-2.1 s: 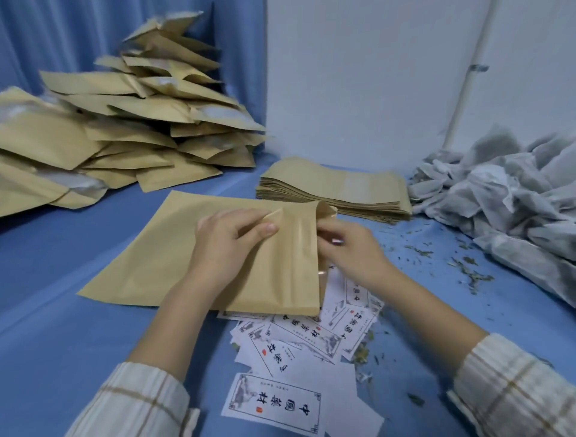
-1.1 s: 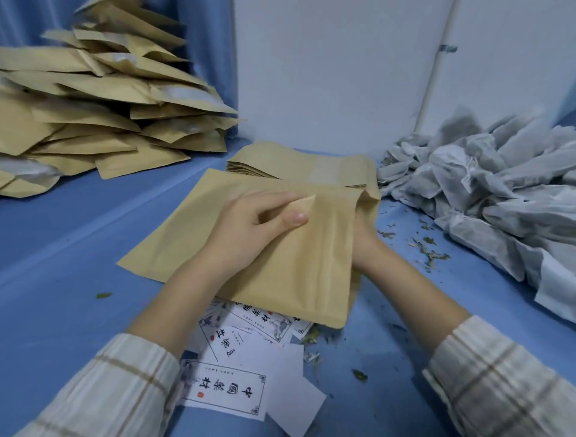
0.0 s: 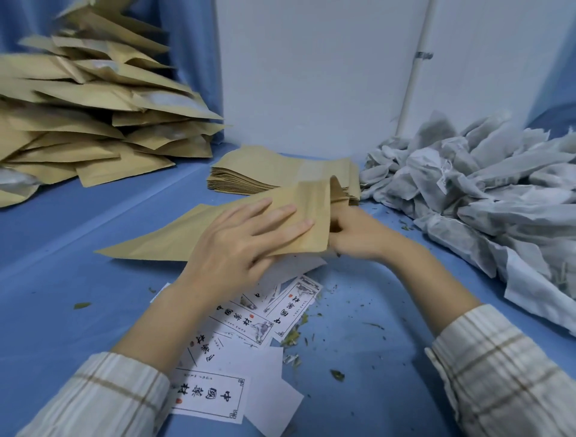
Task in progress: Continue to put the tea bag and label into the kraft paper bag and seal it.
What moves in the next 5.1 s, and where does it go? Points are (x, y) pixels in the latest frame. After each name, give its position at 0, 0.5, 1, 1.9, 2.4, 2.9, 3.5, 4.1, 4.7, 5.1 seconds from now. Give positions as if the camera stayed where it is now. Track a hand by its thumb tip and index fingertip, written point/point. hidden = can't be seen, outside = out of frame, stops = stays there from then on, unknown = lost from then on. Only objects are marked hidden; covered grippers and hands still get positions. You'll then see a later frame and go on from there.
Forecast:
kraft paper pouch with window: (220, 230) (273, 78) hidden (494, 117) (497, 84) (523, 79) (528, 55) (505, 66) (517, 87) (507, 81)
left hand: (269, 237)/(302, 218) (227, 92)/(238, 96) outside (360, 29)/(360, 53) outside/(338, 36) outside/(333, 28) outside/(347, 22) outside/(312, 21) (370, 10)/(366, 23) (351, 6)/(342, 24)
right hand: (312, 232)/(305, 238) (307, 155)/(314, 142) outside (439, 6)/outside (386, 20)/(398, 18) outside outside outside/(489, 7) (419, 20)/(437, 27) (464, 31)/(519, 34)

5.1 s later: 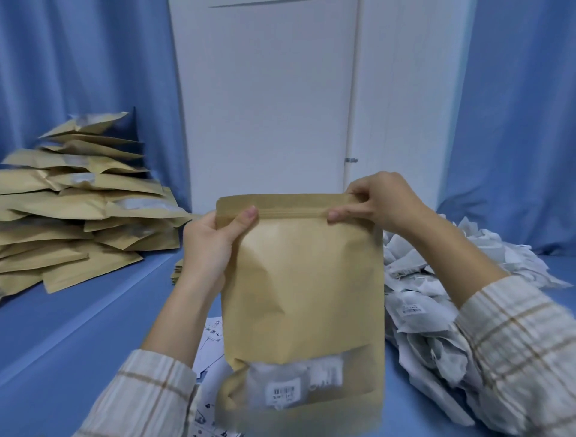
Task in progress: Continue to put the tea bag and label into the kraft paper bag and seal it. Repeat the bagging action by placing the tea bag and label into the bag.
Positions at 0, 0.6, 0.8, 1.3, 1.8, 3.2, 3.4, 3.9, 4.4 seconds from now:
kraft paper pouch with window: (303, 311) (314, 293) (311, 289) (127, 264) outside hidden hidden hidden hidden
kraft paper pouch with window: (195, 259) (195, 259) (195, 259) (195, 259) (195, 259) (150, 239) (201, 251) (215, 355) (218, 352)
left hand: (254, 209)/(253, 212) (272, 274)/(270, 270) (262, 256)/(272, 262) (68, 313)/(124, 306) (6, 342)/(45, 317) (182, 274)/(186, 269) (181, 290)/(201, 241) (284, 389)/(277, 333) (292, 324)/(278, 320)
right hand: (327, 217)/(365, 210) (352, 254)/(345, 257) (354, 280)/(344, 273) (193, 258)/(187, 253) outside (219, 293)/(207, 282) (273, 266)/(254, 265) (299, 335)/(285, 346) (282, 354)/(274, 345)

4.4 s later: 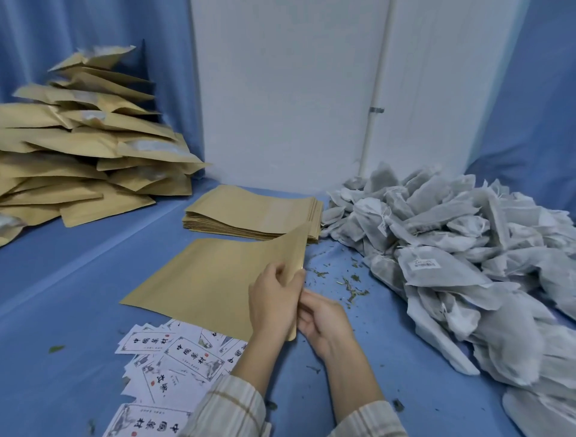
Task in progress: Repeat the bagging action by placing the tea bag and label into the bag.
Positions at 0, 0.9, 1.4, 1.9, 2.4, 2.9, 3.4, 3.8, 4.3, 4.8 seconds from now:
kraft paper pouch with window: (225, 284) (240, 289) (235, 285) (245, 304) (262, 326) (252, 330) (264, 307) (298, 295) (283, 305) (305, 301)
white tea bag: (434, 268) (434, 268) (434, 268) (434, 268) (434, 268) (434, 268) (393, 254) hidden hidden hidden
white tea bag: hidden hidden hidden hidden hidden hidden (461, 298) (461, 298) (428, 284) (398, 258)
left hand: (300, 267)/(286, 264) (266, 271)/(270, 292) (295, 276)/(291, 298) (310, 273)/(307, 294) (337, 278)/(335, 253) (291, 267)/(296, 258) (299, 265)/(301, 248) (335, 280)/(342, 253) (321, 259)/(321, 253) (326, 248)/(331, 250)
right hand: (289, 294)/(282, 285) (307, 291)/(300, 299) (305, 280)/(301, 286) (304, 282)/(305, 293) unknown

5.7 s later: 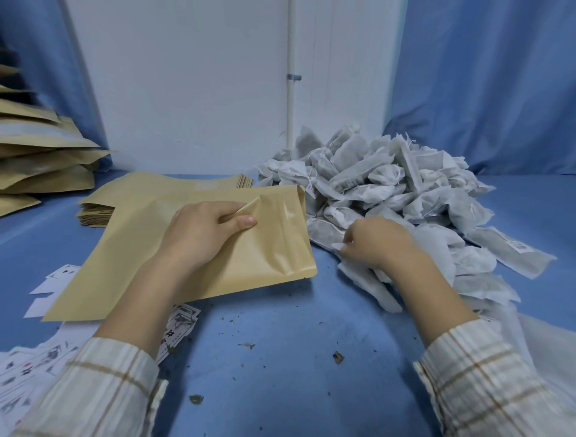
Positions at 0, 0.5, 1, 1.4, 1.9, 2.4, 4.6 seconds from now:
kraft paper pouch with window: (189, 250) (197, 250) (222, 249) (253, 261) (200, 257) (210, 250) outside
white tea bag: (353, 257) (336, 208) hidden hidden hidden hidden hidden
white tea bag: hidden (363, 276) (363, 276) (359, 270) (356, 265) (327, 209) hidden
left hand: (255, 212)/(260, 208) (252, 209)/(255, 217) (275, 221)/(281, 217) (315, 235)/(315, 233) (261, 217)/(257, 225) (258, 206)/(259, 219) (45, 245)/(52, 249)
right hand: (340, 244)/(348, 238) (364, 179)/(360, 179) (303, 243)/(288, 236) unknown

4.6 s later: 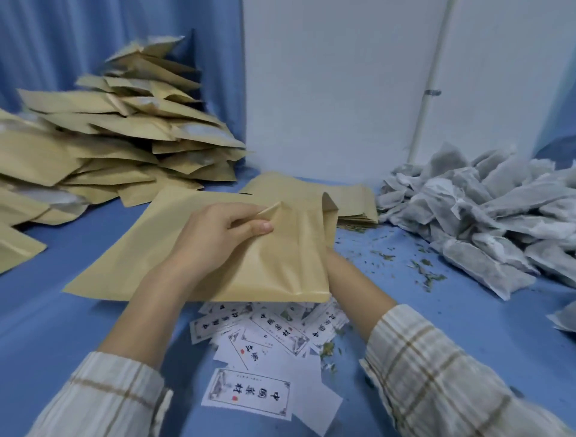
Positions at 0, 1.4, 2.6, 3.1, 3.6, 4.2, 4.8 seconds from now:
kraft paper pouch with window: (216, 248) (167, 265) (220, 253) (276, 208) (367, 124) (479, 165) (468, 214)
left hand: (272, 224)/(268, 228) (221, 232)/(227, 227) (278, 263)/(274, 204) (281, 225)/(279, 180) (358, 89)/(353, 79) outside/(441, 36) (440, 93)/(441, 90)
right hand: (282, 243)/(270, 236) (327, 237)/(328, 246) unknown

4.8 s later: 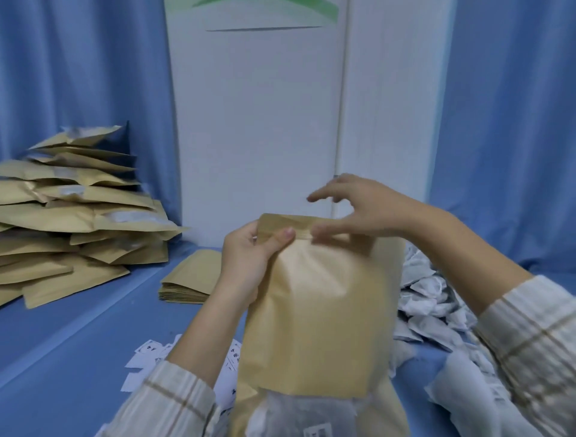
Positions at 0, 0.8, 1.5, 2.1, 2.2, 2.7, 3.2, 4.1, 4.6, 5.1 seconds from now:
kraft paper pouch with window: (320, 329) (326, 333) (335, 335) (316, 342) (318, 342) (336, 342) (345, 344) (343, 349) (332, 345) (342, 346)
left hand: (293, 229)/(290, 230) (271, 222)/(266, 245) (279, 227)/(276, 244) (276, 243)/(276, 257) (280, 244)/(282, 255) (301, 246)/(298, 254) (299, 242)/(296, 251) (293, 239)/(290, 247) (278, 239)/(277, 244) (302, 258)/(299, 260)
right hand: (311, 235)/(305, 203) (283, 234)/(315, 238) (296, 206)/(323, 234) (313, 250)/(330, 252) (313, 250)/(326, 251) (305, 250)/(328, 257) (299, 248)/(309, 249) (321, 223)/(358, 249) (361, 208)/(390, 244) (305, 218)/(332, 248)

